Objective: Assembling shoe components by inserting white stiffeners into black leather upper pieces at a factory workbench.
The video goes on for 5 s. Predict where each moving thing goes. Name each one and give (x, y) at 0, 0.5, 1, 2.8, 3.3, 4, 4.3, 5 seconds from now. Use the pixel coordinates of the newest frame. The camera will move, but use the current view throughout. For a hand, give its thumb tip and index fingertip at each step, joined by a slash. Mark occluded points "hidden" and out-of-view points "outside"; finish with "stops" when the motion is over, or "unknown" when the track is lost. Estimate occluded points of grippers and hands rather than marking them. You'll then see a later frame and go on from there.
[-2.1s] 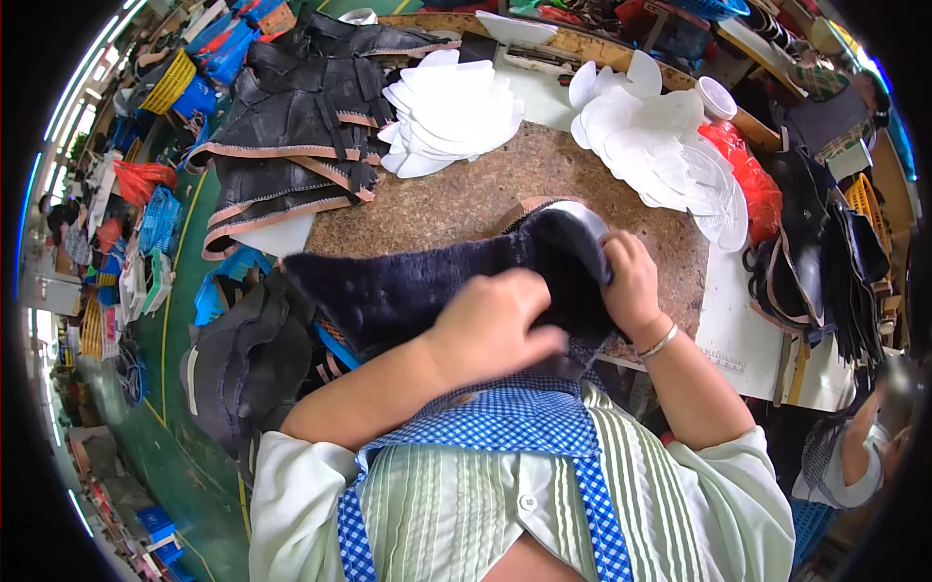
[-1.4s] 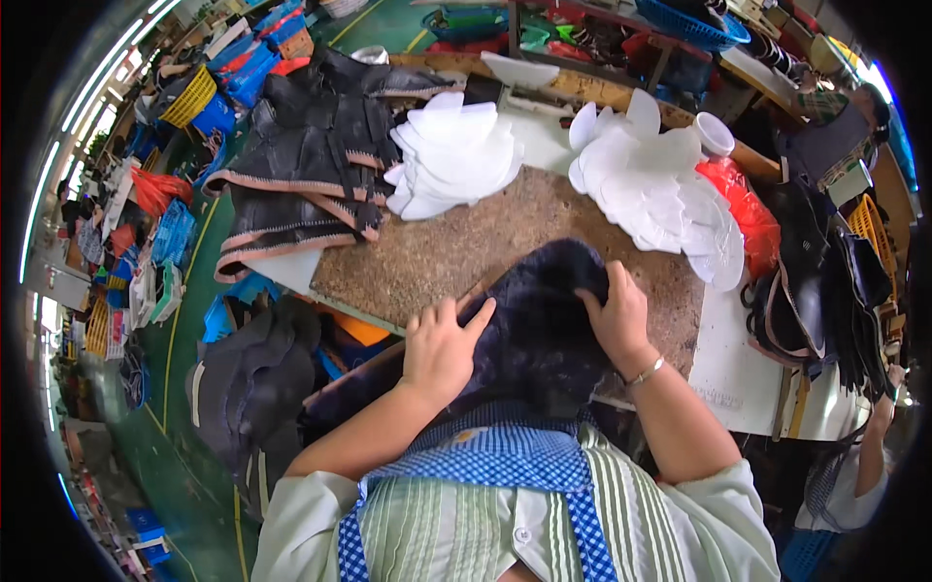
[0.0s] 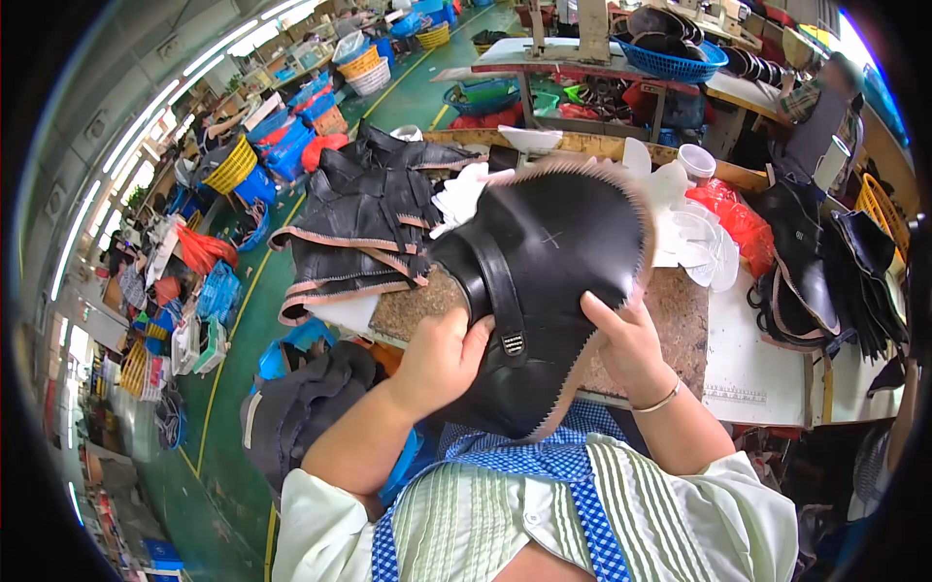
black leather upper with fur lining: (550, 284) (560, 270) (549, 286) (569, 353) (825, 228) (788, 231) hidden hidden
black leather upper: (357, 211) (357, 211) (357, 211) (357, 211) (357, 211) (357, 211) (362, 219) (468, 285)
left hand: (490, 326)/(481, 325) (466, 291)/(473, 275) (468, 289)/(450, 242) (499, 283)/(439, 278) (446, 311)/(435, 303) (350, 208)/(341, 210) (343, 234)/(332, 248) (483, 337)/(492, 323)
right hand: (584, 307)/(577, 273) (595, 324)/(590, 290) (616, 312)/(605, 289) (614, 344)/(607, 314) (829, 307)/(839, 293) (754, 262)/(771, 241) (662, 270)/(676, 243) (549, 324)/(547, 314)

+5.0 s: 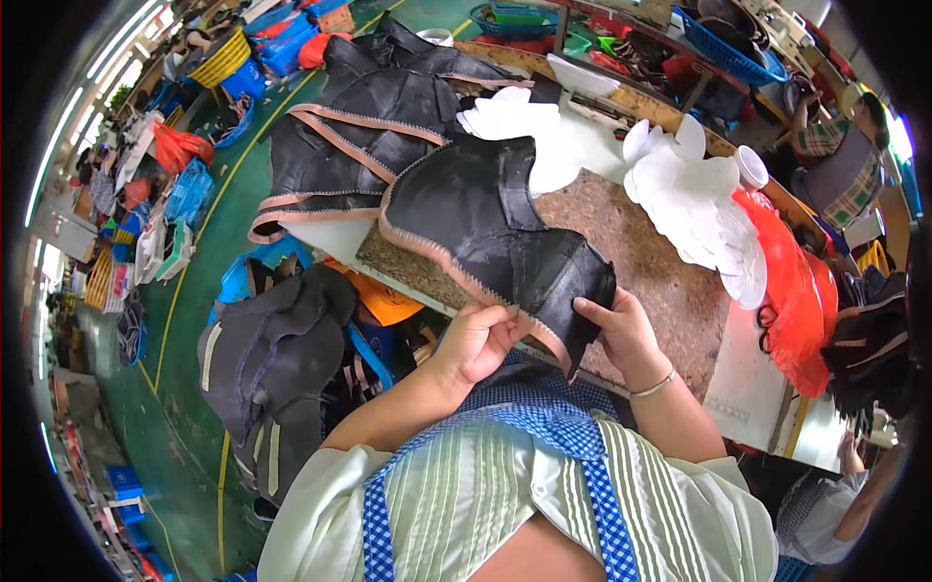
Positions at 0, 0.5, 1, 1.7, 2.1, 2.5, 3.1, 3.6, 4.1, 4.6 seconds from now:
black leather upper: (488, 233) (539, 301) (532, 309) (532, 309) (532, 309) (552, 288) stops
white half-moon toe stiffener: hidden hidden (522, 123) (556, 91) (504, 249) (459, 305) (456, 296) (434, 265) stops
white notched heel stiffener: hidden hidden hidden hidden hidden hidden hidden (685, 202) (669, 186) (672, 187)
left hand: (504, 303)/(515, 288) (500, 202)/(501, 202) (518, 141)/(516, 144) (523, 122)/(529, 106) (406, 268)/(402, 259) (426, 306)/(434, 307) (440, 305)/(428, 291) (524, 246)/(527, 222) (633, 250)/(636, 234) (641, 235)/(638, 228)
right hand: (579, 302)/(576, 288) (660, 301)/(678, 277) (604, 267)/(615, 239) (621, 154)/(579, 167) (534, 267)/(529, 271) (480, 312)/(484, 305) (490, 337)/(473, 317) (692, 231)/(697, 224) (650, 233)/(654, 236) (648, 241)/(651, 237)

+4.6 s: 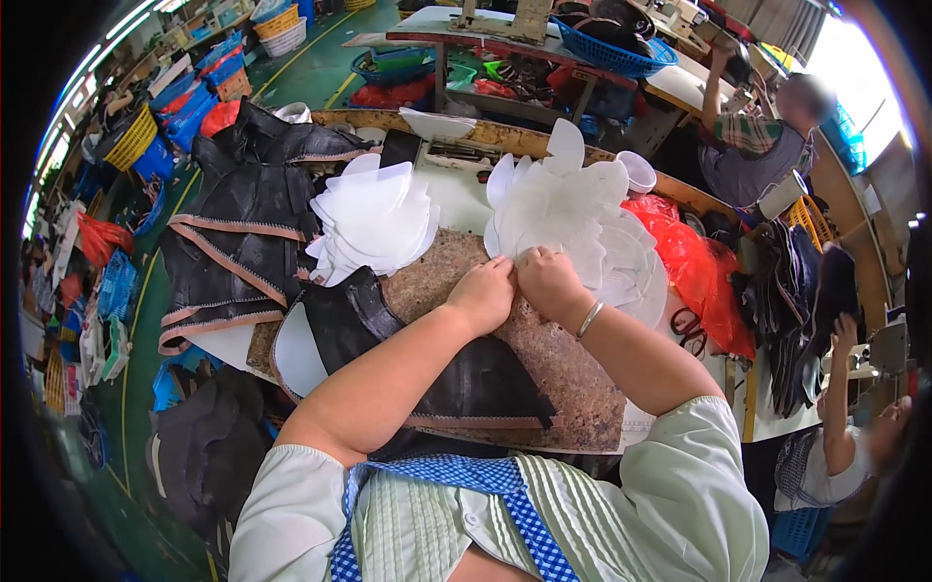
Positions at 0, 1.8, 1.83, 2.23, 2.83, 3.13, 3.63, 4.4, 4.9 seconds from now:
black leather upper: (415, 356) (415, 356) (415, 356) (385, 371) (381, 381) (384, 385) (397, 390) (317, 404) (448, 472)
white notched heel stiffener: (542, 218) (461, 391) (460, 391) (479, 381) (464, 394) (464, 409) (500, 415) hidden hidden
left hand: (514, 280)/(512, 271) (426, 392)/(418, 372) (427, 391)/(419, 370) (451, 397)/(463, 372) (455, 410)/(454, 402) (450, 430)/(459, 414) (475, 430)/(483, 404) (230, 348)/(252, 311) (445, 405)/(432, 389)
right hand: (528, 280)/(532, 274) (501, 384)/(504, 374) (502, 383)/(504, 375) (500, 372)/(503, 366) (486, 408)/(484, 401) (490, 427)/(489, 405) (509, 384)/(502, 364) (501, 419)/(491, 356) (477, 373)/(481, 347)

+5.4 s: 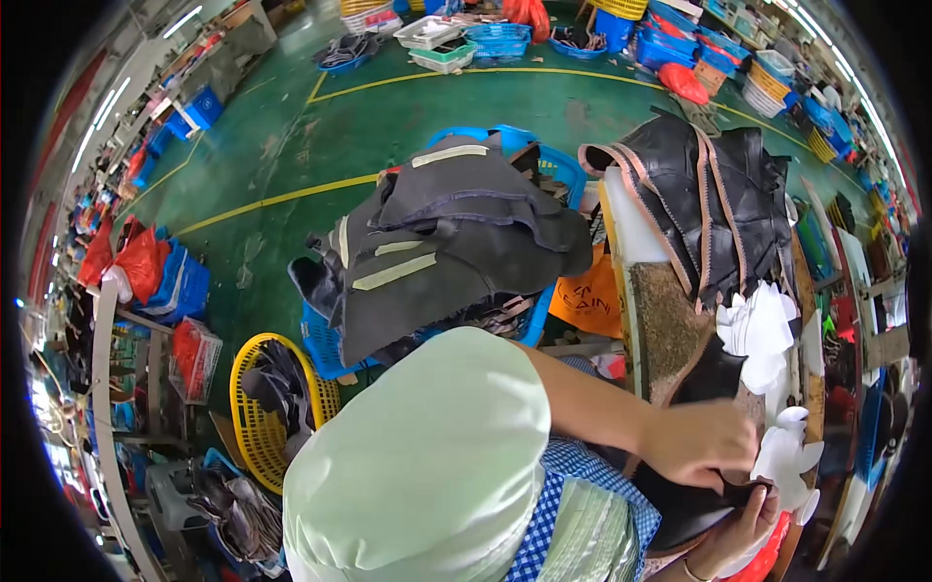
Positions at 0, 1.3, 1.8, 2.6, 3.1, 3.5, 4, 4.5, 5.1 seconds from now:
black leather upper: (696, 473) (699, 467) (723, 552) (700, 517) (699, 509) (701, 517) (726, 530) (696, 490) (717, 498)
dark fur lining piece: (466, 204) (671, 274) (702, 334) (765, 446) (752, 462) (754, 482) (754, 465) (721, 437) (726, 446)
left hand: (710, 483)/(735, 462) (703, 308)/(722, 293) (725, 317)/(727, 280) (774, 465)/(766, 471) (743, 473)/(749, 454) (741, 477)/(749, 462) (743, 467)/(751, 446) (683, 470)/(718, 444) (710, 473)/(753, 430)
right hand: (749, 488)/(762, 480) (760, 505)/(756, 504) outside (785, 488)/(794, 491) (774, 503)/(779, 513) (776, 510)/(777, 525) (782, 505)/(794, 498) (716, 516)/(735, 499) (711, 531)/(732, 523)

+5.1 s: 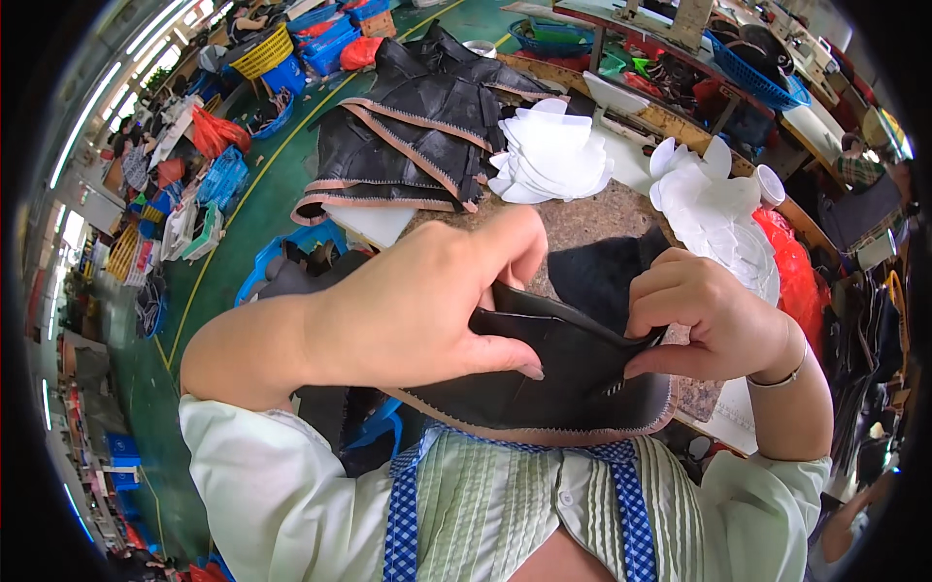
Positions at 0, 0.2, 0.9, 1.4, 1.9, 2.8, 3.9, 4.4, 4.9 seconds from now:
black leather upper: (561, 375) (558, 383) (578, 314) (595, 325) (561, 355) (615, 232) (601, 233) (596, 241) (566, 256)
dark fur lining piece: (600, 272) (608, 261) (594, 174) (595, 218) (600, 252) (567, 288) (542, 298) (551, 303) (571, 310)
left hand: (529, 363)/(514, 290) (529, 365)/(516, 330) (552, 291)/(548, 160) (558, 313)/(493, 243) (551, 379)/(587, 306) (446, 263)/(457, 255) (594, 375)/(597, 365) (575, 286)/(562, 231) (541, 294)/(542, 274)
right hand: (636, 375)/(649, 347) (620, 377)/(627, 345) (659, 283)/(671, 271) (673, 289)/(695, 287) (632, 362)/(629, 317) (585, 377)/(599, 342) (638, 286)/(654, 263) (635, 312)/(636, 301) (636, 280)/(664, 252)

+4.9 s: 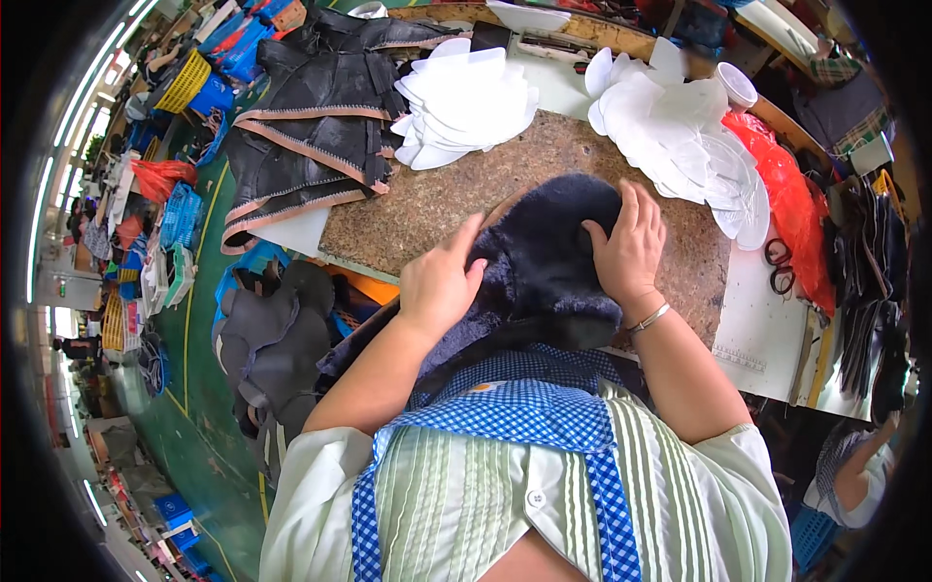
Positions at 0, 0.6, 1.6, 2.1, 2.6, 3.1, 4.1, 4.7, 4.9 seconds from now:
black leather upper: (498, 215) (488, 240) hidden hidden (842, 220) (822, 276) (813, 269) stops
dark fur lining piece: (517, 276) (487, 287) (585, 159) (617, 157) hidden hidden hidden hidden hidden
black leather upper: (323, 84) (323, 84) (323, 84) (323, 84) (323, 84) (319, 96) (351, 74) (514, 259) (530, 235)
left hand: (480, 265)/(476, 242) (531, 321)/(533, 277) (517, 324)/(460, 260) (388, 210)/(326, 179) (372, 235)/(370, 220) (334, 141)/(317, 126) (345, 68)/(342, 67) (466, 391)/(494, 379) (464, 350)/(476, 358)
right hand: (591, 224)/(617, 186) (549, 225)/(577, 171) (661, 247)/(696, 257) (697, 292)/(709, 260) (814, 318)/(830, 317) (825, 324)/(837, 357) (671, 226)/(690, 193) (650, 297)/(651, 295) (669, 287)/(680, 271)

